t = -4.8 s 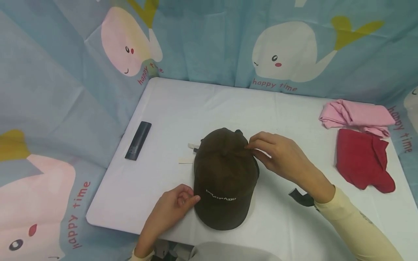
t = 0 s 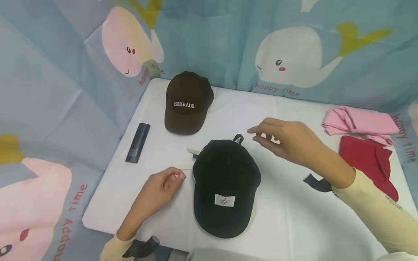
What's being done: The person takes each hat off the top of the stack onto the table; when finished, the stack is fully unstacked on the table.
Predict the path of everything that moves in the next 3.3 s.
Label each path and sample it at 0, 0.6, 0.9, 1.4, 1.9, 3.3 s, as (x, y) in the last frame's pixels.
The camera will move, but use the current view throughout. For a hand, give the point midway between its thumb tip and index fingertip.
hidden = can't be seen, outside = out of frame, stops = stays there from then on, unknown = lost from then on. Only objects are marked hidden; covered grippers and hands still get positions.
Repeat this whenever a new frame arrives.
left hand: (178, 180) (190, 201) (192, 202) (193, 205) stops
right hand: (251, 138) (246, 158) (244, 158) (242, 156) (241, 156) (248, 153)

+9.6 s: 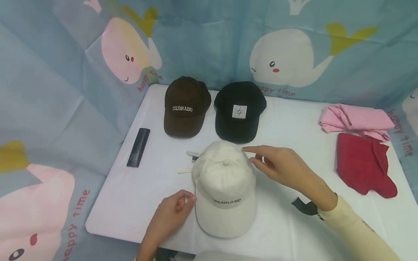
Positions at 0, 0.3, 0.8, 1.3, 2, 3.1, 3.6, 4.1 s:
white Colorado cap: (225, 188) (225, 188) (224, 189) (224, 188) (225, 189) (222, 185) (215, 172) (226, 156)
left hand: (192, 202) (194, 205) (195, 207) (195, 208) (194, 208) (188, 203) (181, 192) (188, 178)
right hand: (246, 158) (241, 159) (240, 158) (238, 159) (238, 157) (237, 146) (230, 131) (247, 111)

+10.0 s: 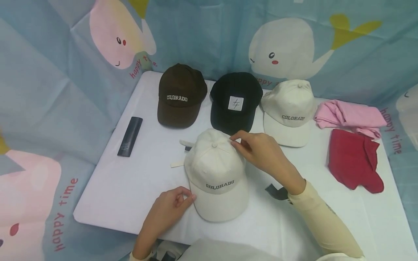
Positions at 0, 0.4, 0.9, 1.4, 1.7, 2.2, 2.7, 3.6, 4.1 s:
white Colorado cap: (217, 175) (217, 176) (217, 176) (217, 175) (217, 174) (217, 170) (217, 164) (272, 165) (306, 176)
left hand: (190, 198) (190, 200) (190, 200) (190, 198) (189, 197) (187, 193) (188, 190) (232, 193) (264, 195)
right hand: (229, 143) (229, 144) (228, 145) (230, 142) (231, 139) (231, 132) (238, 127) (315, 126) (355, 145)

